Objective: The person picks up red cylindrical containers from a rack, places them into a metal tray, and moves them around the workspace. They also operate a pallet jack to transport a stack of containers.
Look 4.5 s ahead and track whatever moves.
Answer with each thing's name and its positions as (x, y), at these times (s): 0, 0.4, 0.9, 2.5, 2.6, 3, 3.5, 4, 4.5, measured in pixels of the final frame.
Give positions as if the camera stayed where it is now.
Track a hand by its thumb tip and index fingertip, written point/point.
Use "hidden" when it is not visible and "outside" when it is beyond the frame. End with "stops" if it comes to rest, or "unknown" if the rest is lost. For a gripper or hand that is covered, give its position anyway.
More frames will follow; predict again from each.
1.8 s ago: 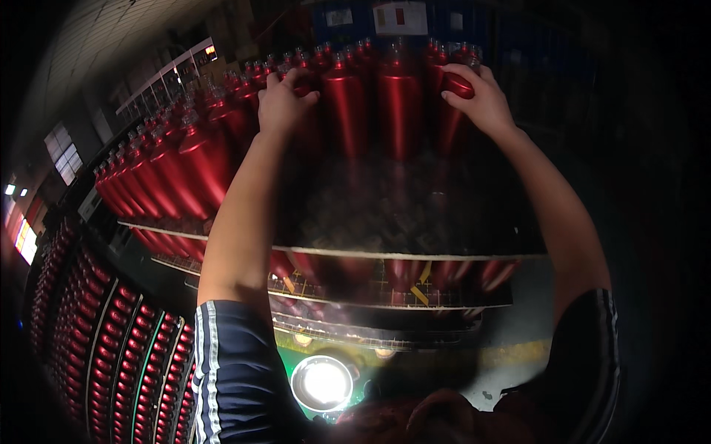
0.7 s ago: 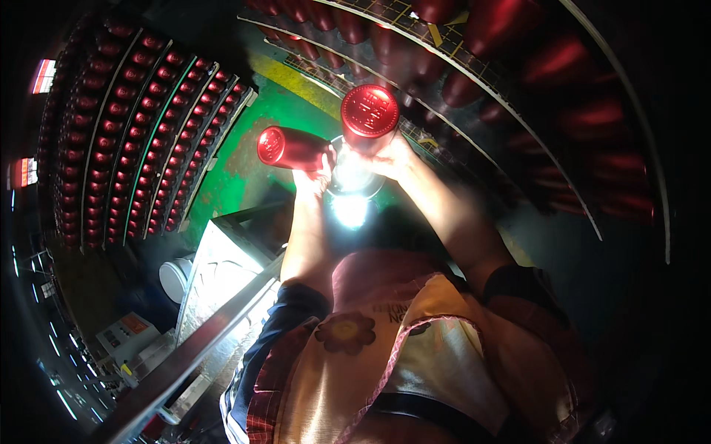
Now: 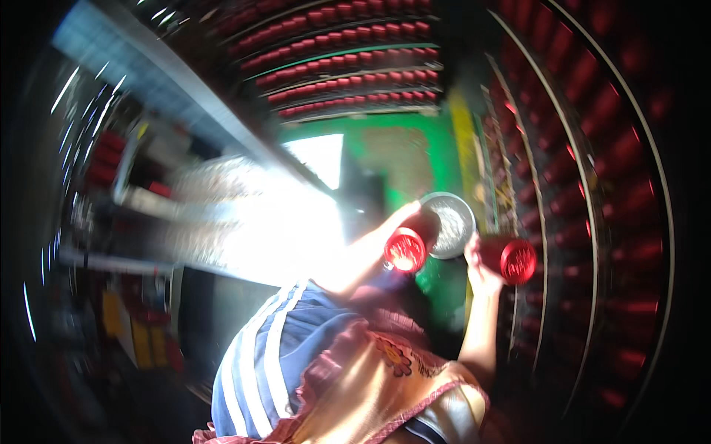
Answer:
tall red bottle: (409, 244) (194, 304) (173, 181) hidden hidden hidden outside hidden hidden
tall red bottle: (508, 259) (453, 321) (228, 235) hidden hidden hidden (181, 182) stops
tall red bottle: hidden hidden hidden hidden hidden hidden hidden (465, 175) (445, 167)
tall red bottle: hidden hidden hidden hidden hidden hidden hidden (528, 226) (518, 208)
left hand: (403, 218)/(421, 228) (250, 242)/(258, 230) (218, 167)/(211, 159) unknown
right hand: (506, 250)/(486, 236) (474, 297)/(455, 290) (281, 229)/(296, 209) unknown

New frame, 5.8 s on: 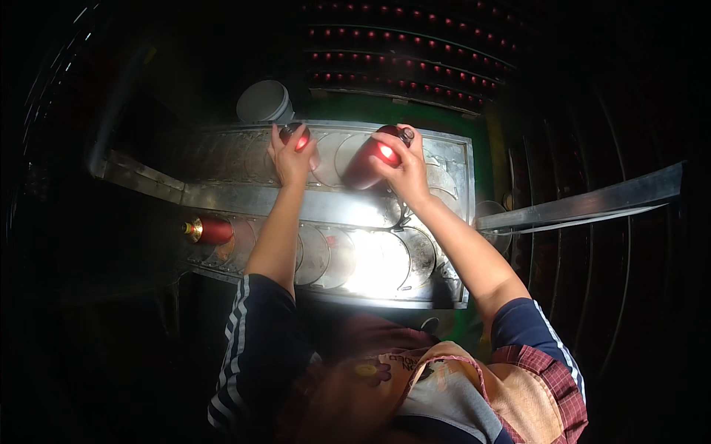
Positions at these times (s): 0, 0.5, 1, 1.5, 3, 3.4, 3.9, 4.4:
tall red bottle: (300, 145) (256, 169) (256, 169) hidden hidden hidden hidden hidden
tall red bottle: (375, 158) (305, 161) (305, 161) (305, 161) hidden hidden hidden hidden
round flat red bottle: hidden hidden hidden hidden outside outside (399, 13) (220, 94)
left hand: (313, 143)/(304, 126) (317, 249)/(320, 239) (434, 294)/(437, 286) (408, 302)/(400, 298) outside outside outside (234, 40)/(239, 36)
right hand: (376, 163)/(379, 141) (309, 218)/(295, 205) (550, 301)/(552, 293) (561, 238)/(560, 231) (527, 4)/outside (546, 7)/outside outside outside

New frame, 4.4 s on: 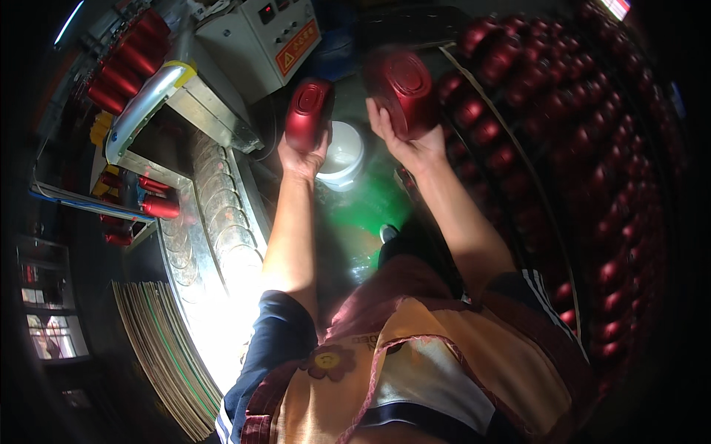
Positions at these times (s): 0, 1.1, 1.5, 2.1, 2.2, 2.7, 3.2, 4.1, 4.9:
round flat red bottle: (308, 114) (255, 241) (231, 221) (221, 157) (221, 157) (221, 157) hidden hidden hidden
round flat red bottle: (402, 92) (274, 93) (186, 152) (183, 111) (183, 111) hidden hidden hidden hidden
red bottle with gold top: (192, 246) (192, 246) (192, 246) (206, 189) (206, 179) (180, 181) (98, 30) (147, 33) hidden
left hand: (290, 122)/(312, 112) (207, 205)/(202, 198) (210, 186)/(191, 186) (193, 180)/(181, 179) (198, 172)/(187, 171) (153, 169)/(150, 170) (81, 27)/(80, 30) (139, 27)/(136, 26) outside
right hand: (423, 93)/(389, 84) (296, 84)/(296, 72) (201, 165)/(186, 159) (214, 135)/(203, 129) (223, 130)/(212, 125) (224, 100)/(217, 100) (247, 44)/(244, 42) (260, 41)/(257, 39) (321, 32)/(316, 25)

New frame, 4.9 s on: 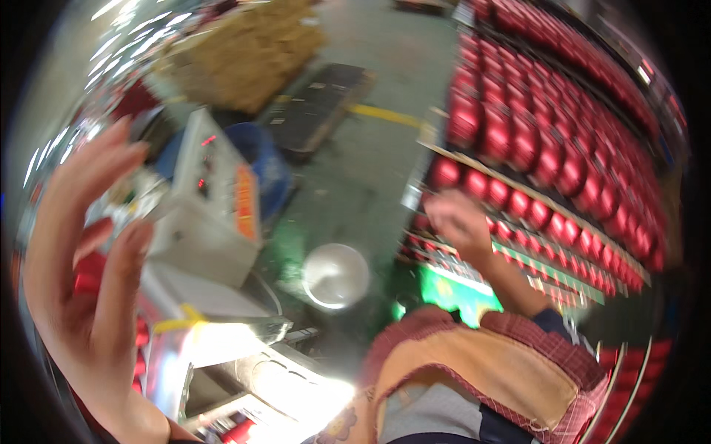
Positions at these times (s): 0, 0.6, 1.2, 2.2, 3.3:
round flat red bottle: hidden (489, 128) (488, 132) (279, 274) outside
round flat red bottle: hidden (547, 151) (546, 161) (326, 231) (291, 325)
left hand: (126, 222)/(125, 158) (505, 134)/(506, 107) (499, 149)/(503, 123) (272, 280)/(286, 254) outside
right hand: (438, 219)/(428, 212) (539, 167)/(543, 138) (548, 168)/(544, 135) (334, 221)/(311, 232) (278, 313)/(263, 314)

